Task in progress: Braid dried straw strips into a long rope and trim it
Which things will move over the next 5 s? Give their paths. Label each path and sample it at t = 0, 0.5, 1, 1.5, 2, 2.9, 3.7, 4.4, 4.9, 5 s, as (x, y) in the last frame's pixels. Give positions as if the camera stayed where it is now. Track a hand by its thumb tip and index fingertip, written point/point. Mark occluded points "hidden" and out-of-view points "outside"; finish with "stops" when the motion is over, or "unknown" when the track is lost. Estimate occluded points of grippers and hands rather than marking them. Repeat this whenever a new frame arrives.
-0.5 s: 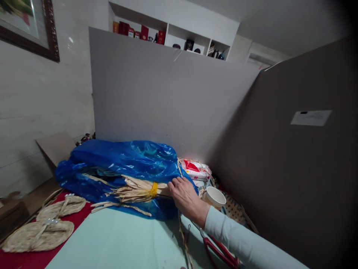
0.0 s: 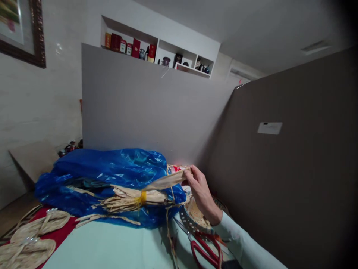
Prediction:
braided straw rope: hidden hidden (170, 259) outside outside (175, 257) (177, 268) (170, 242) (173, 267) (174, 266)
wide dried husk strip: (167, 181) (172, 255) outside outside outside outside (241, 255) outside stops
right hand: (184, 170)/(184, 177) (215, 254)/(211, 247) outside outside outside outside (282, 265)/outside outside (207, 264)/outside outside

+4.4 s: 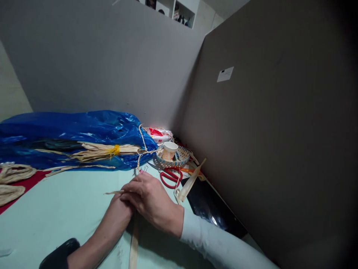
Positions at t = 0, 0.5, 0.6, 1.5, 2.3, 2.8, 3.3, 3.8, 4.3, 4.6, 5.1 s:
braided straw rope: (138, 169) (141, 181) (141, 182) (144, 181) (145, 181) (145, 181) (146, 181) (146, 182) (145, 183) stops
narrow dried husk strip: (119, 192) (178, 197) (157, 186) (150, 194) (151, 195) (150, 194) hidden hidden hidden hidden hidden
left hand: (143, 177)/(145, 177) (147, 189)/(138, 182) (147, 192)/(139, 186) (151, 194)/(144, 189) (152, 195)/(147, 192) (152, 193)/(145, 198) (152, 191)/(149, 196) (150, 192)/(141, 207) unknown
right hand: (120, 196)/(117, 201) (164, 173)/(164, 178) (156, 184)/(157, 191) (157, 201)/(160, 206) (158, 200)/(154, 198) (157, 197)/(154, 209) (154, 201)/(152, 205) (153, 201)/(153, 207) (143, 209)/(137, 202) (137, 210)/(138, 207) (141, 194)/(140, 202)

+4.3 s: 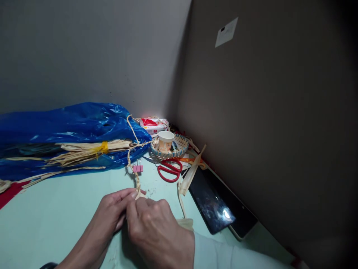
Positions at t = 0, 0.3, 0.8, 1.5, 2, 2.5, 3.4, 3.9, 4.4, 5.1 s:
braided straw rope: (138, 182) (134, 184) (134, 184) (135, 186) (133, 188) (135, 185) (136, 186) (135, 188) stops
right hand: (138, 213)/(131, 205) (130, 216)/(131, 211) (134, 196)/(134, 205) (136, 200)/(134, 215) (133, 199)/(139, 212) (136, 201)/(137, 216) (143, 203)/(143, 219) (134, 221)/(137, 220) (139, 201)/(145, 218) (139, 203)/(144, 216)

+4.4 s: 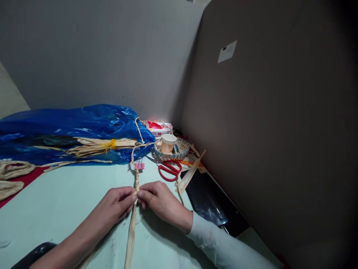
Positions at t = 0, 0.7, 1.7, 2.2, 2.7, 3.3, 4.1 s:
wide dried husk strip: (190, 173) (190, 173) (190, 173) (190, 173) (198, 162) (191, 187) (164, 221)
left hand: (144, 195)/(137, 206) (131, 204)/(137, 209) (147, 192)/(140, 199) (145, 196)/(136, 203) unknown
right hand: (139, 193)/(143, 207) (139, 194)/(142, 206) (137, 195)/(135, 210) (141, 198)/(143, 207) (166, 170)/(170, 179) (186, 159)/(183, 151) (152, 189)/(153, 194)

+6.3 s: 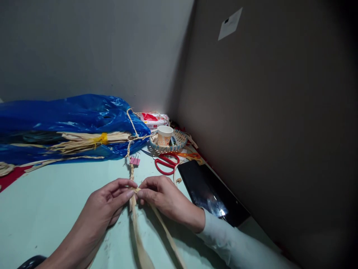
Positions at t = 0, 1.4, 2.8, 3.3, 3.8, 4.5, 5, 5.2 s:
wide dried husk strip: (163, 228) (161, 242) hidden hidden hidden hidden hidden hidden
left hand: (137, 188)/(134, 183) (135, 192)/(133, 202) (136, 196)/(129, 185) (137, 196)/(130, 187) (134, 199)/(130, 188) (132, 209)/(134, 219) (127, 190)/(129, 190) (141, 198)/(141, 199)
right hand: (138, 193)/(137, 202) (136, 195)/(137, 210) (136, 196)/(136, 209) (133, 196)/(134, 208) (131, 195)/(133, 203) (131, 197)/(132, 207) (129, 197)/(133, 202) (126, 196)/(129, 207)

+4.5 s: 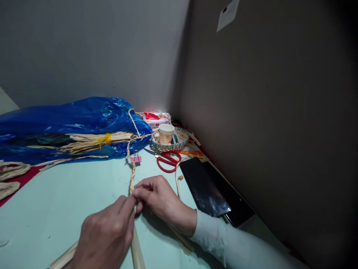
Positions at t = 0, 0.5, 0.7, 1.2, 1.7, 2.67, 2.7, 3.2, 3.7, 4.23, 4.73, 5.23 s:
left hand: (134, 205)/(136, 214) (128, 187)/(131, 187) (142, 195)/(143, 196) (142, 191)/(137, 199) (138, 196)/(136, 209) (141, 201)/(140, 192) (141, 202)/(139, 192) (138, 201)/(135, 190) unknown
right hand: (133, 193)/(134, 203) (130, 193)/(134, 198) (127, 193)/(131, 202) (138, 193)/(134, 202) (140, 198)/(143, 209) (130, 198)/(132, 206) (130, 199)/(132, 207) (134, 196)/(134, 209) (138, 196)/(138, 210) (134, 198)/(133, 208) (135, 200)/(131, 215) (143, 201)/(147, 216)

